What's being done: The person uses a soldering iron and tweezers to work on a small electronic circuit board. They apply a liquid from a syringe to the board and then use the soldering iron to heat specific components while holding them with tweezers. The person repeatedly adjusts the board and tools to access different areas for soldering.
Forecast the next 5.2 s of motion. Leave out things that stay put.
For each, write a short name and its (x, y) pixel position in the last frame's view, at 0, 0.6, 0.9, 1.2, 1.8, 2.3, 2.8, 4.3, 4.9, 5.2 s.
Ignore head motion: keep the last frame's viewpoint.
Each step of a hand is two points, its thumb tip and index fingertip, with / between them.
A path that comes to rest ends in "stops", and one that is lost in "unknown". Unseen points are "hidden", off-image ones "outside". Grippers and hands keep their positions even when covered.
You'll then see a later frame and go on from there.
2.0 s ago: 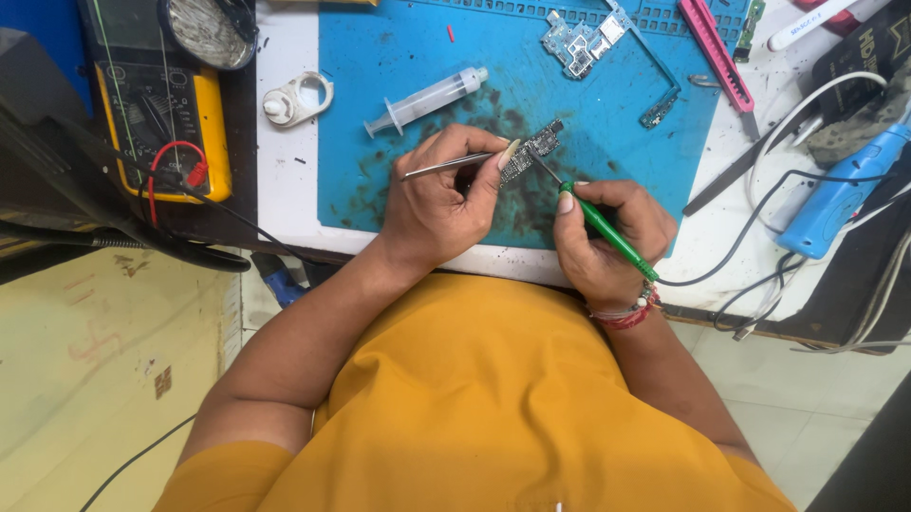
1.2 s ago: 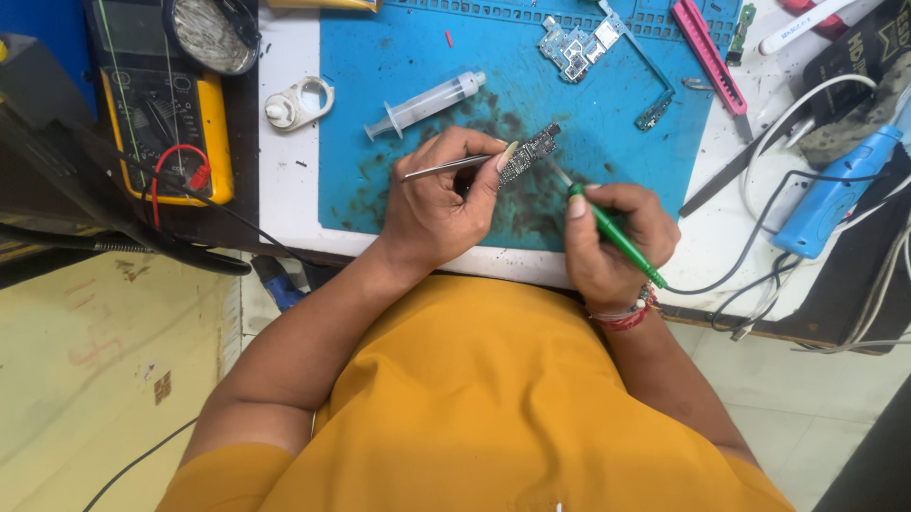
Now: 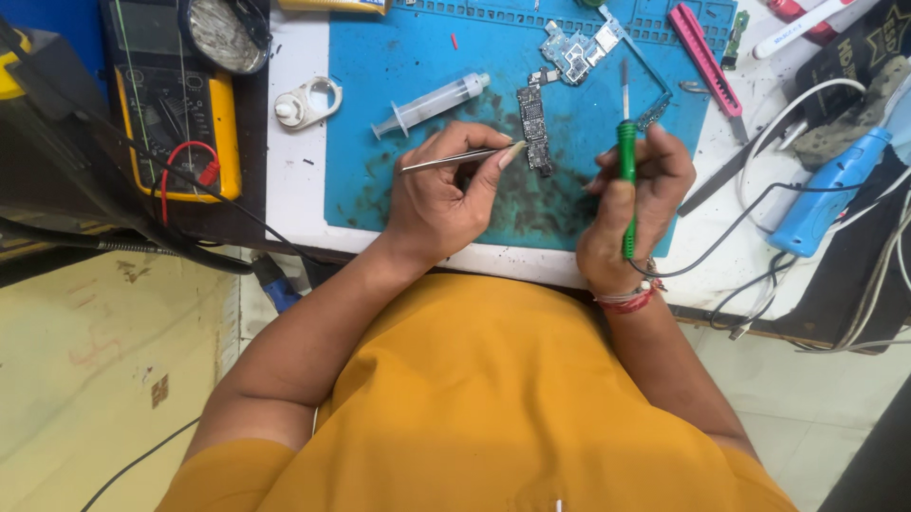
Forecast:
green soldering iron: (626, 161) (614, 200) (610, 200) (608, 201) (605, 201) (607, 201) (602, 201) stops
right hand: (615, 173)/(641, 135) (587, 174)/(601, 175) (586, 173)/(597, 176) (584, 176)/(597, 179) (582, 176)/(596, 177) (581, 175)/(594, 179) (580, 175)/(593, 179) stops

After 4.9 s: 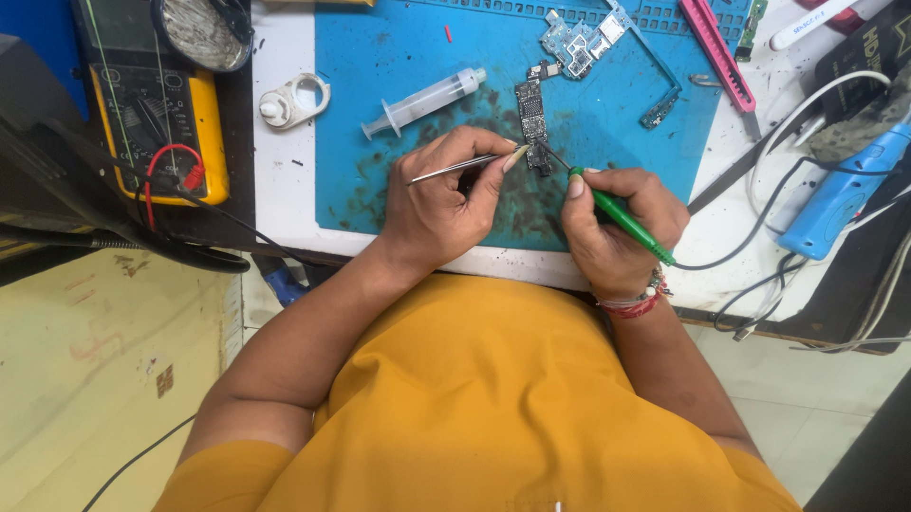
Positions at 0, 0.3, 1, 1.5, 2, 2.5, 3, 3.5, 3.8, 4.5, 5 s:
green soldering iron: (605, 202) (602, 202) (602, 202) (600, 203) (603, 203) (603, 203) (604, 204) (604, 205) (607, 204) (610, 170) (583, 141)
metal tweezers: (467, 164) (465, 163) (467, 164) (467, 163) (466, 163) (467, 163) (466, 164) (465, 164) (466, 162) (431, 164) (396, 149)
narrow dark circuit board: (532, 121) (532, 121) (532, 121) (532, 121) (532, 121) (532, 121) (532, 121) (532, 121) (532, 121) (532, 121) (501, 135)
left hand: (511, 158)/(504, 148) (511, 158)/(504, 148) (511, 158)/(504, 148) (510, 158)/(503, 148) (510, 158)/(503, 148) (510, 157)/(503, 147) (508, 158)/(503, 148) (508, 157)/(501, 147) (508, 157)/(502, 147) (485, 151)/(476, 137) (441, 135)/(424, 119)
right hand: (580, 174)/(595, 178) (578, 175)/(594, 180) (576, 176)/(592, 180) (575, 176)/(591, 179) (577, 177)/(593, 180) (579, 177)/(594, 180) (581, 176)/(596, 181) (581, 177)/(598, 182) (584, 177)/(599, 181) (588, 168)/(589, 141) (532, 172)/(567, 114)

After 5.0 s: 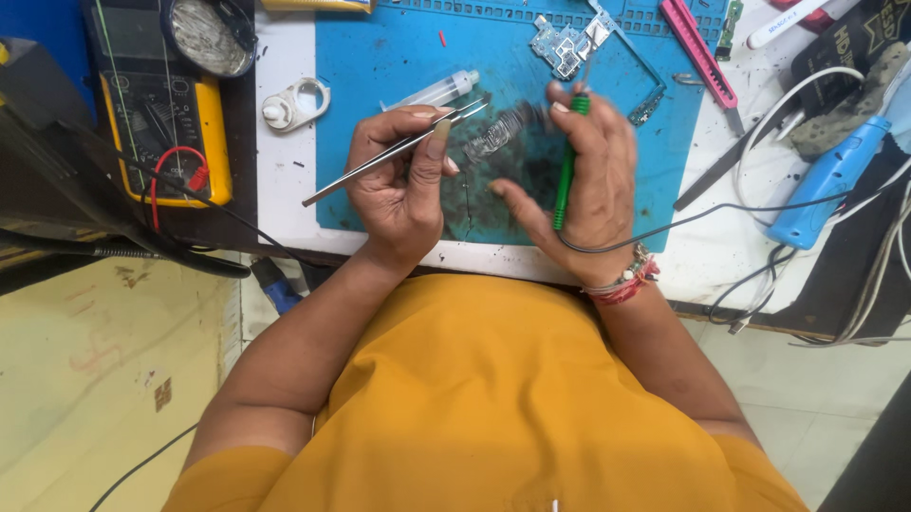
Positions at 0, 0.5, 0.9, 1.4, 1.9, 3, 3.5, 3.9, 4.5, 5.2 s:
green soldering iron: (572, 142) (590, 165) (591, 160) (621, 191) (599, 197) (592, 197) stops
metal tweezers: (396, 151) (419, 152) (429, 151) (459, 157) stops
narrow dark circuit board: (495, 137) (518, 149) (536, 143) stops
left hand: (439, 138)/(422, 122) (466, 143)/(456, 132) (479, 139)/(473, 134) (498, 148)/(491, 138) stops
right hand: (525, 173)/(556, 115) (547, 169)/(567, 144) (545, 169)/(567, 144) (596, 163)/(608, 146) (568, 172)/(585, 171) stops

